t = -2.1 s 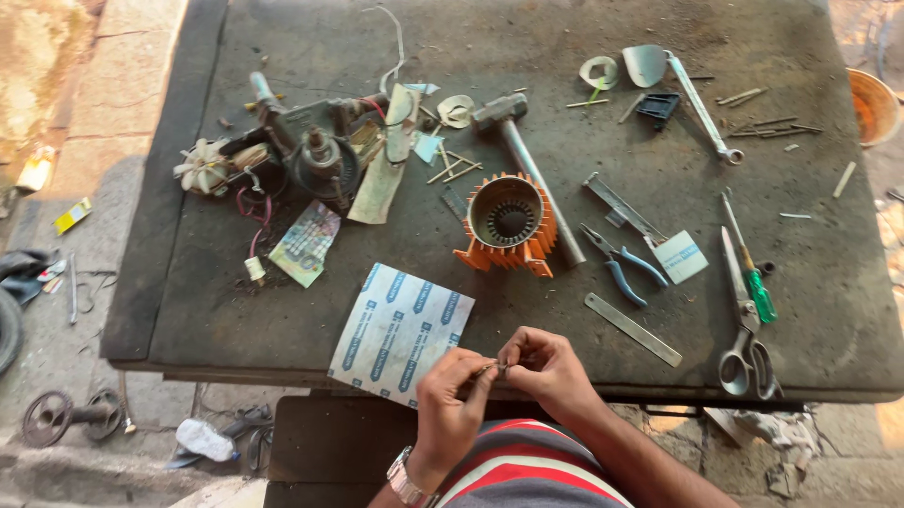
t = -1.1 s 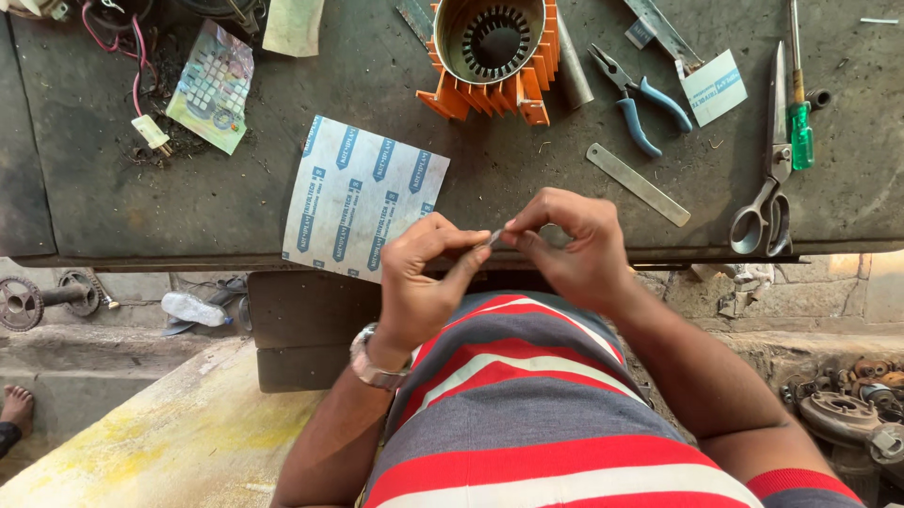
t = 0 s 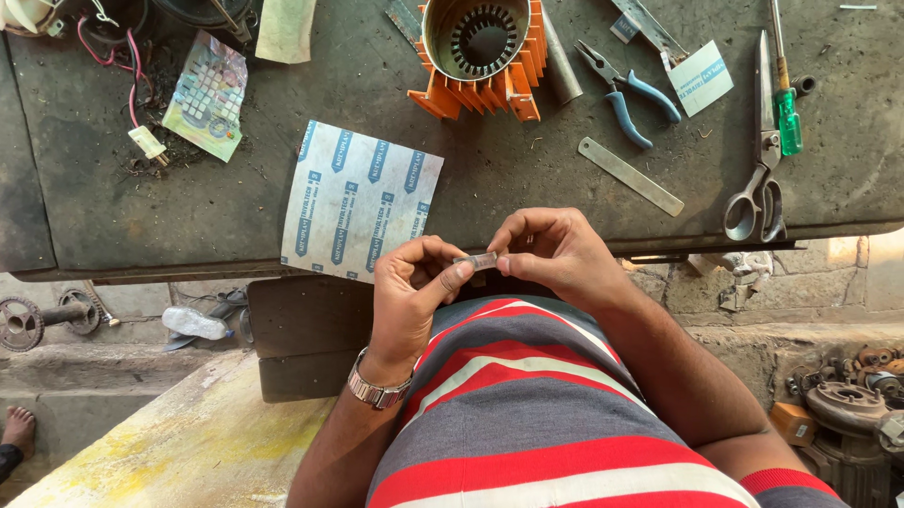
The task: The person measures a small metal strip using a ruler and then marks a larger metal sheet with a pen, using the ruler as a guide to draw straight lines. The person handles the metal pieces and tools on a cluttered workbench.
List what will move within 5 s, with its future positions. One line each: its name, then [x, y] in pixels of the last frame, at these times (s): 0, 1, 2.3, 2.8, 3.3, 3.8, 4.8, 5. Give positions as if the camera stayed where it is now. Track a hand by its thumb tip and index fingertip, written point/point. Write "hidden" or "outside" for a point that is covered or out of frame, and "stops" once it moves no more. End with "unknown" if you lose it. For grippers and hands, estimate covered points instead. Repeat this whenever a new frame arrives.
small folded strip: [482, 261] [477, 255] [419, 272] [345, 277] [363, 223] [377, 217] [502, 204] [533, 201]
white sheet with blue print: [362, 202] [362, 202] [362, 202] [362, 202] [427, 209] [436, 194] [413, 196] [434, 196]
left hand: [471, 266]/[468, 263] [457, 260]/[454, 256] [400, 266]/[396, 265] [324, 280]/[319, 278] [298, 222]/[278, 211] [145, 109]/[131, 96] [354, 256]/[367, 233] [399, 268]/[412, 242]
right hand: [501, 265]/[494, 254] [500, 257]/[497, 248] [446, 282]/[445, 276] [373, 273]/[370, 272] [376, 223]/[376, 219] [385, 217]/[386, 209] [516, 202]/[518, 200] [549, 201]/[551, 198]

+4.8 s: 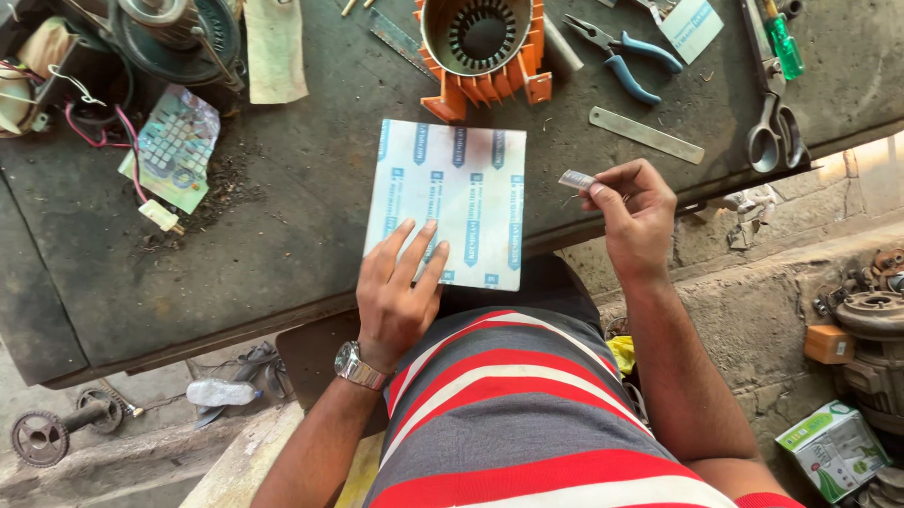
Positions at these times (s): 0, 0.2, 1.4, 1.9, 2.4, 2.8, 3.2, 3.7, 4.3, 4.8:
small folded strip: [578, 181] [611, 169] [683, 164] [680, 166] [666, 166] [630, 179] [590, 203] [595, 193] [613, 203] [617, 209]
white sheet with blue print: [448, 205] [475, 199] [521, 184] stops
left hand: [432, 273]/[444, 244] [479, 274]/[490, 243] unknown
right hand: [594, 175]/[595, 172] [628, 165]/[630, 162] [700, 155]/[701, 149] [697, 156]/[697, 152] [681, 155]/[683, 151] [644, 173]/[644, 170] [597, 198]/[598, 192] [607, 181]/[606, 179] [633, 208]/[638, 198] [637, 224]/[640, 209]

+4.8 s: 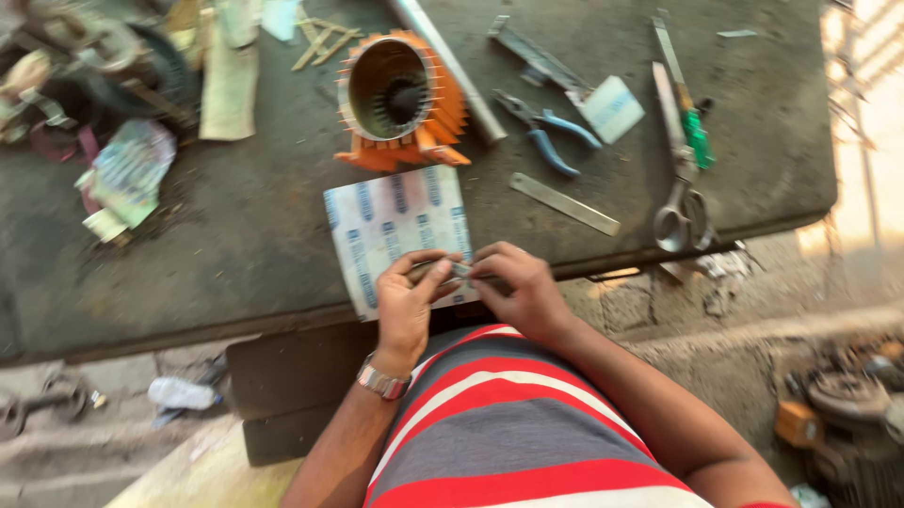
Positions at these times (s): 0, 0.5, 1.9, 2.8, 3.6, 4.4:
small folded strip: [462, 270] [403, 297] outside outside outside [433, 421]
left hand: [444, 264]/[446, 253] [395, 297]/[394, 295] outside outside outside outside
right hand: [473, 286]/[473, 273] [409, 288]/[411, 273] outside outside outside [427, 418]/[424, 412]

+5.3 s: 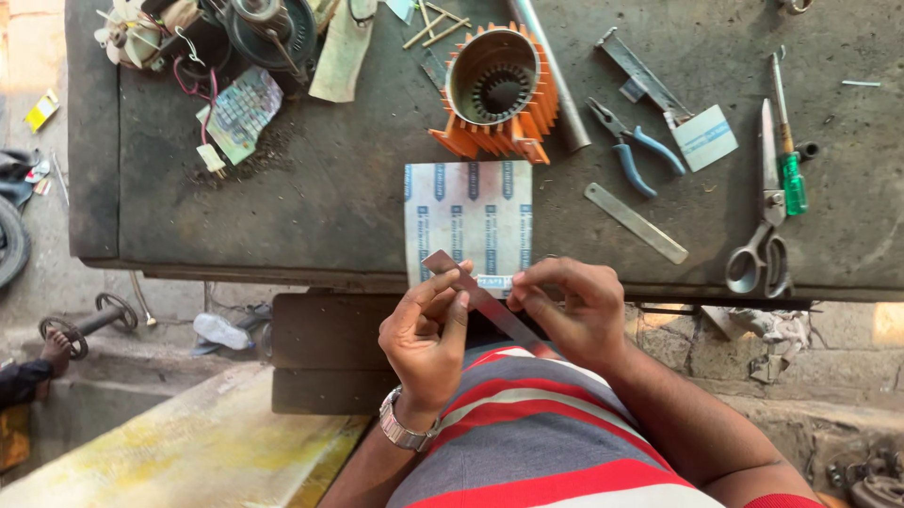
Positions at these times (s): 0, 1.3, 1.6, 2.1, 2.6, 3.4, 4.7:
small folded strip: [494, 282] [374, 274] [366, 288] [365, 317] [347, 326] [348, 328] [337, 327]
long steel ruler: [489, 306] [381, 374] [372, 373] [369, 393] [363, 388] stops
left hand: [461, 294]/[452, 270] [338, 308]/[329, 266] [331, 321]/[320, 286] [328, 344]/[319, 307] stops
right hand: [516, 290]/[517, 278] [388, 293]/[392, 275] [382, 303]/[388, 277] [382, 332]/[390, 312] [365, 343]/[356, 318] [365, 340]/[357, 312] [351, 341]/[347, 311]

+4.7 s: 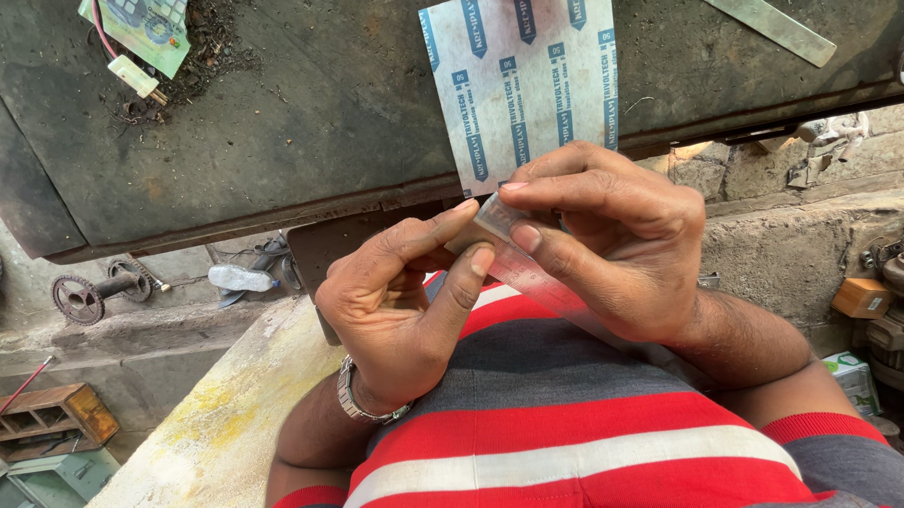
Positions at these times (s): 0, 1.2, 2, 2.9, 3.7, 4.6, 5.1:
small folded strip: [501, 220] [500, 228] [492, 236] [480, 241] [481, 242] [482, 233] [500, 216]
long steel ruler: [561, 301] [559, 308] [550, 316] [537, 316] [538, 316] [531, 300] [542, 312]
left hand: [480, 254]/[465, 208] [480, 259]/[465, 214] [472, 269]/[457, 224] [464, 271]/[450, 230] [465, 273]/[450, 230] [457, 243]/[457, 217] [486, 220]/[487, 211]
right hand: [526, 236]/[515, 193] [524, 242]/[512, 198] [514, 253]/[501, 209] [504, 255]/[491, 214] [505, 257]/[491, 217] [507, 246]/[503, 211] [512, 226]/[511, 175]

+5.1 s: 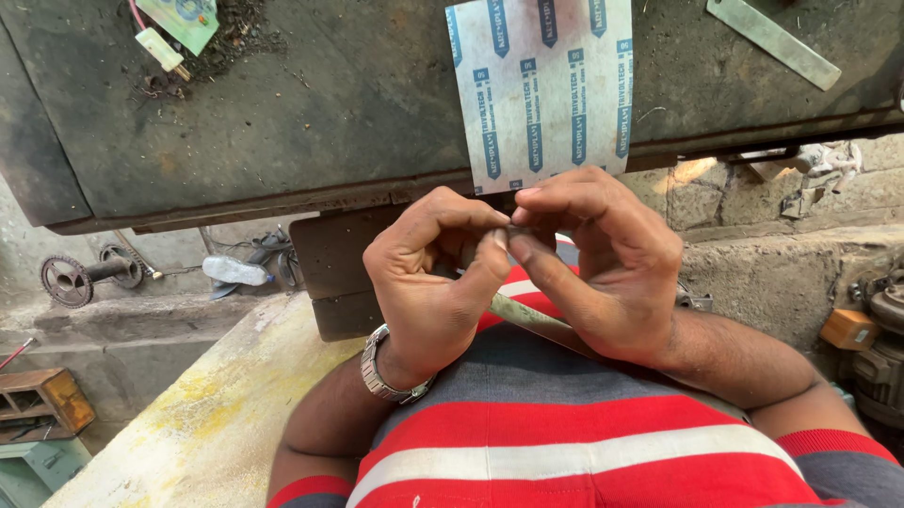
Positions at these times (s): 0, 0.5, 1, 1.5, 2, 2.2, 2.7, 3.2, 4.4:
small folded strip: [511, 233] [516, 200] [511, 194] [515, 179] [519, 158] [538, 162] [756, 136] [764, 80] [735, 132]
long steel ruler: [544, 325] [545, 316] [514, 269] [514, 256] [515, 244] [535, 246] [652, 213] [777, 216] [790, 269]
left hand: [498, 234]/[500, 227] [508, 218]/[500, 211] [508, 190]/[500, 194] [509, 172]/[502, 174] [502, 160]/[503, 152] [516, 157]/[518, 149] [612, 102]/[607, 115] [745, 98]/[751, 84] [737, 155]/[744, 133]
right hand: [521, 242]/[526, 196] [522, 219]/[538, 187] [535, 206]/[559, 227] [526, 190]/[559, 213] [541, 168]/[561, 169] [556, 162]/[577, 171] [704, 124]/[779, 154] [767, 84]/[833, 68] [719, 126]/[770, 116]

